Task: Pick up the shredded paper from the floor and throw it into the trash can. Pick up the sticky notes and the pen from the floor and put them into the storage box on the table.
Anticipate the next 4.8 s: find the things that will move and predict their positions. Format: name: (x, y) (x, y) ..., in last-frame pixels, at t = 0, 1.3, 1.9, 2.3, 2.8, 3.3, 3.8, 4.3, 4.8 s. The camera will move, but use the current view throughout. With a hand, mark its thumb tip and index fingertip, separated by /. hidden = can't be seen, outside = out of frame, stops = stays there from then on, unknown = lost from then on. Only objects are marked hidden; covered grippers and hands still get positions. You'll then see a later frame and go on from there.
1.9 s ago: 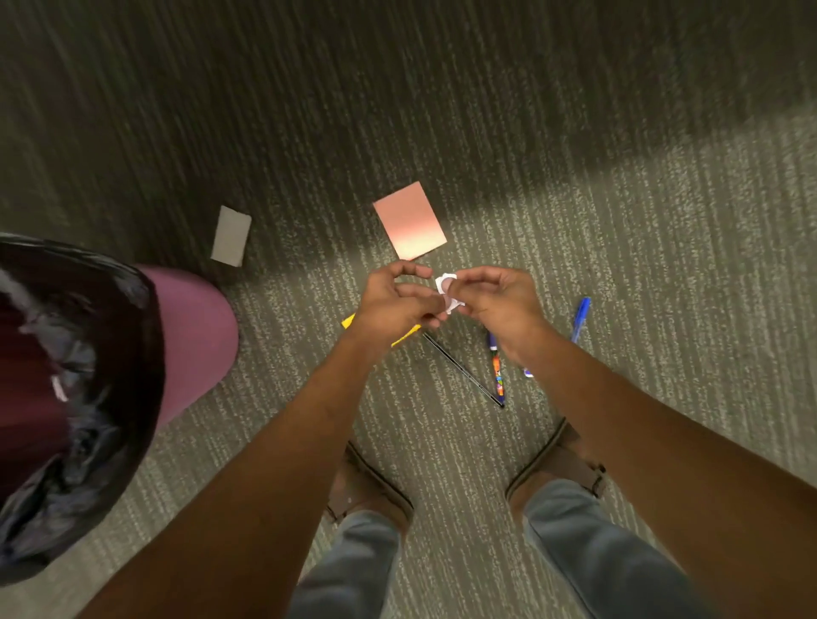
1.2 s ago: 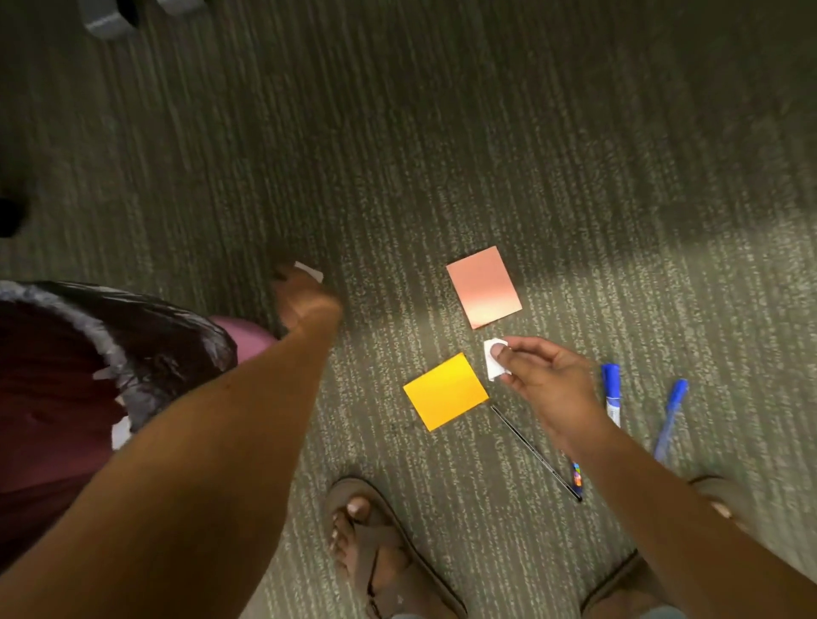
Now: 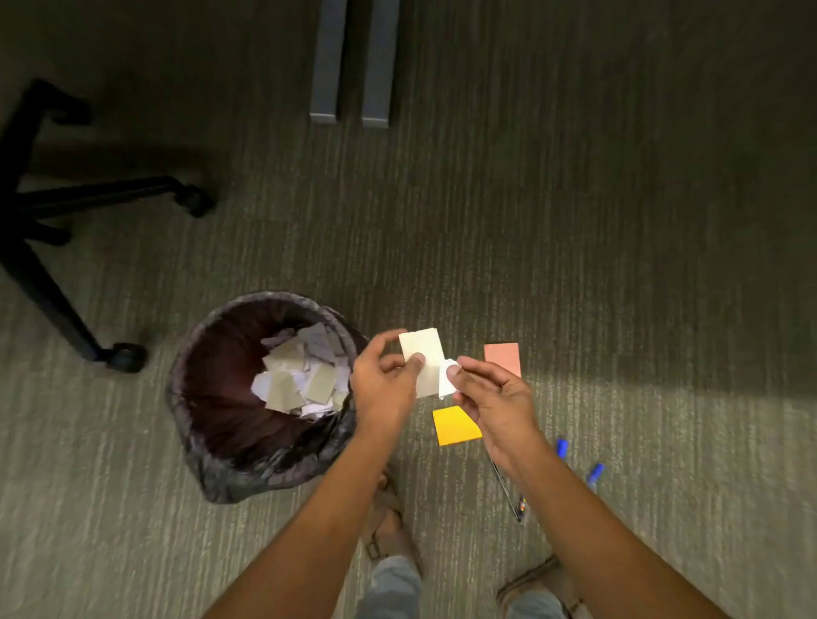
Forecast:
beige paper piece: (423, 359) (270, 391) hidden hidden hidden hidden hidden hidden hidden
yellow sticky note pad: (456, 425) (456, 425) (457, 415) (451, 419) (454, 385) (472, 372) (474, 380) (498, 355) (499, 364)
pink sticky note pad: (503, 359) (503, 359) (503, 359) (502, 364) (523, 366) (514, 390) (513, 400) stops
left hand: (419, 358)/(409, 337) (394, 406)/(388, 401) (462, 437)/(457, 407) (454, 420)/(453, 412) (457, 396)/(457, 394) (497, 398)/(497, 394) (500, 404)/(500, 400) (498, 403)/(498, 397) (504, 414)/(498, 403)
right hand: (450, 375)/(456, 364) (426, 404)/(432, 395) (516, 425)/(516, 424) (504, 379)/(527, 371) (528, 395)/(530, 386) (529, 417)/(531, 406) (531, 422)/(533, 411) (532, 420)/(538, 408) (545, 428)/(544, 424)

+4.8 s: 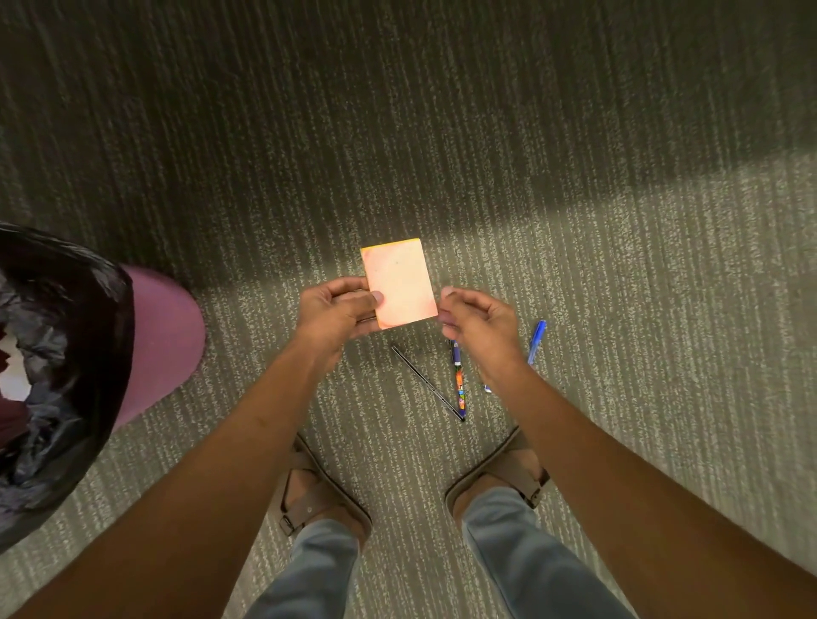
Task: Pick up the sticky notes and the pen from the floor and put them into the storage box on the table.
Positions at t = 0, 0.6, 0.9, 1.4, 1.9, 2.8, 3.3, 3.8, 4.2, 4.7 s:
yellow sticky note pad: (389, 244) (353, 275) (362, 282) (399, 244) (607, 48) hidden hidden hidden hidden hidden
pink sticky note pad: (400, 283) (360, 311) (370, 319) (404, 290) (595, 170) hidden hidden hidden hidden hidden
black and silver pencil: (428, 382) (417, 370) (424, 363) (514, 340) (797, 284) hidden hidden hidden hidden hidden
left hand: (381, 300)/(372, 287) (343, 322)/(336, 313) (353, 330)/(346, 320) (382, 303)/(377, 292) (550, 191)/(516, 156) unknown
right hand: (443, 298)/(445, 294) (422, 373)/(420, 367) (430, 366)/(423, 358) (516, 336)/(527, 324) outside unknown

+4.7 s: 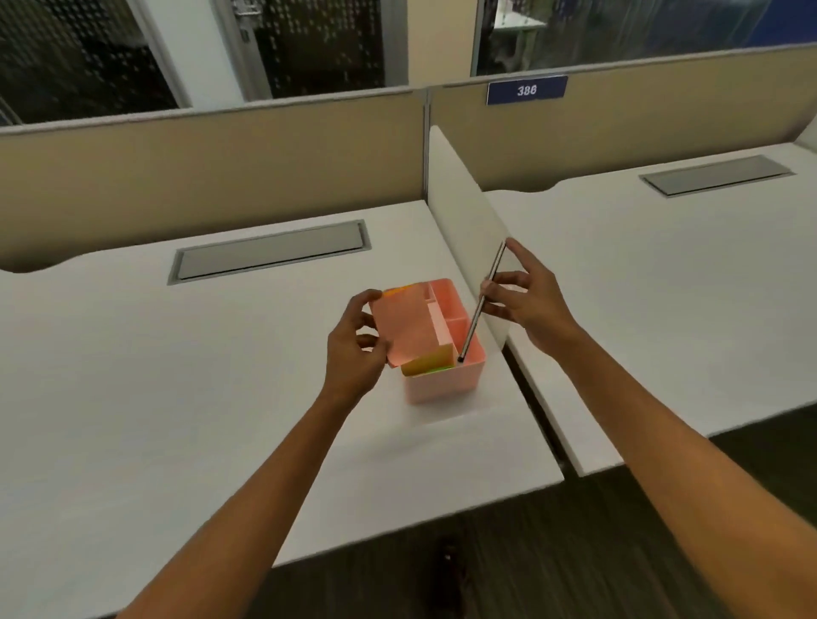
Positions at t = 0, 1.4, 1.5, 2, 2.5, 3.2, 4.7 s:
yellow sticky note pad: (394, 290) (428, 365) (428, 365) (428, 365) (428, 365) (428, 365) hidden
black and silver pencil: (483, 300) (411, 254) (407, 249) (388, 281) (382, 285) (382, 285) hidden
left hand: (386, 342)/(381, 296) (420, 367)/(409, 355) (416, 366)/(400, 352) (365, 310)/(373, 320) (297, 320)/(352, 337) (93, 469)/(164, 487) outside
right hand: (483, 287)/(506, 242) (409, 236)/(419, 198) (403, 232)/(413, 194) (381, 238)/(388, 241) (363, 250)/(364, 266) (174, 442)/(210, 454) outside

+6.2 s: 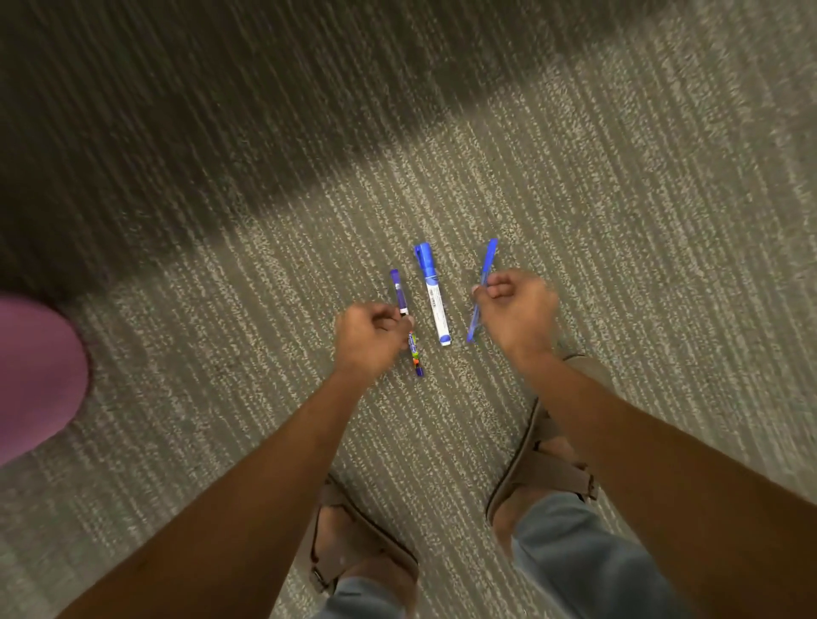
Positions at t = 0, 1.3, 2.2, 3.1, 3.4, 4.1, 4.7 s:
multicolored pen: (407, 323) (436, 325) (466, 303) (561, 268) (797, 213) hidden hidden
white marker with blue cap: (433, 294) (433, 294) (433, 294) (454, 281) (640, 155) hidden hidden
blue ballpoint pen: (481, 291) (445, 320) (479, 290) (610, 247) outside hidden hidden
left hand: (410, 324)/(404, 326) (439, 326)/(439, 312) (477, 312)/(464, 294) (472, 264)/(436, 207) (723, 37)/outside unknown
right hand: (478, 291)/(484, 286) (439, 313)/(438, 311) (454, 267)/(457, 234) (588, 216)/(584, 193) outside unknown

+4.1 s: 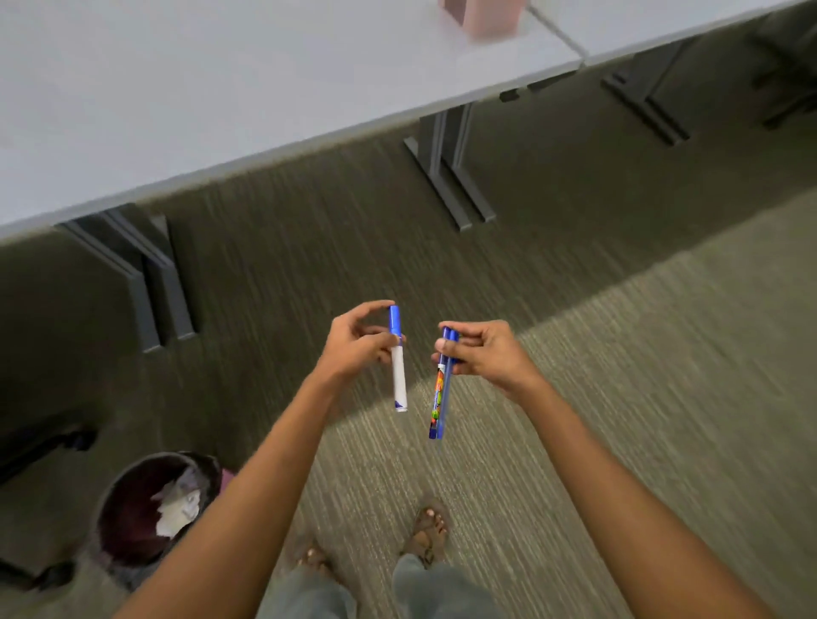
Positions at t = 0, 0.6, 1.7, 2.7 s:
multicolored pen: (440, 383) (487, 270) outside outside
white marker with blue cap: (397, 357) (416, 254) outside outside
blue ballpoint pen: (447, 384) (494, 272) outside outside
left hand: (396, 343)/(397, 308) (416, 236)/(416, 207) outside outside
right hand: (439, 347)/(438, 329) (488, 235)/(487, 222) outside outside

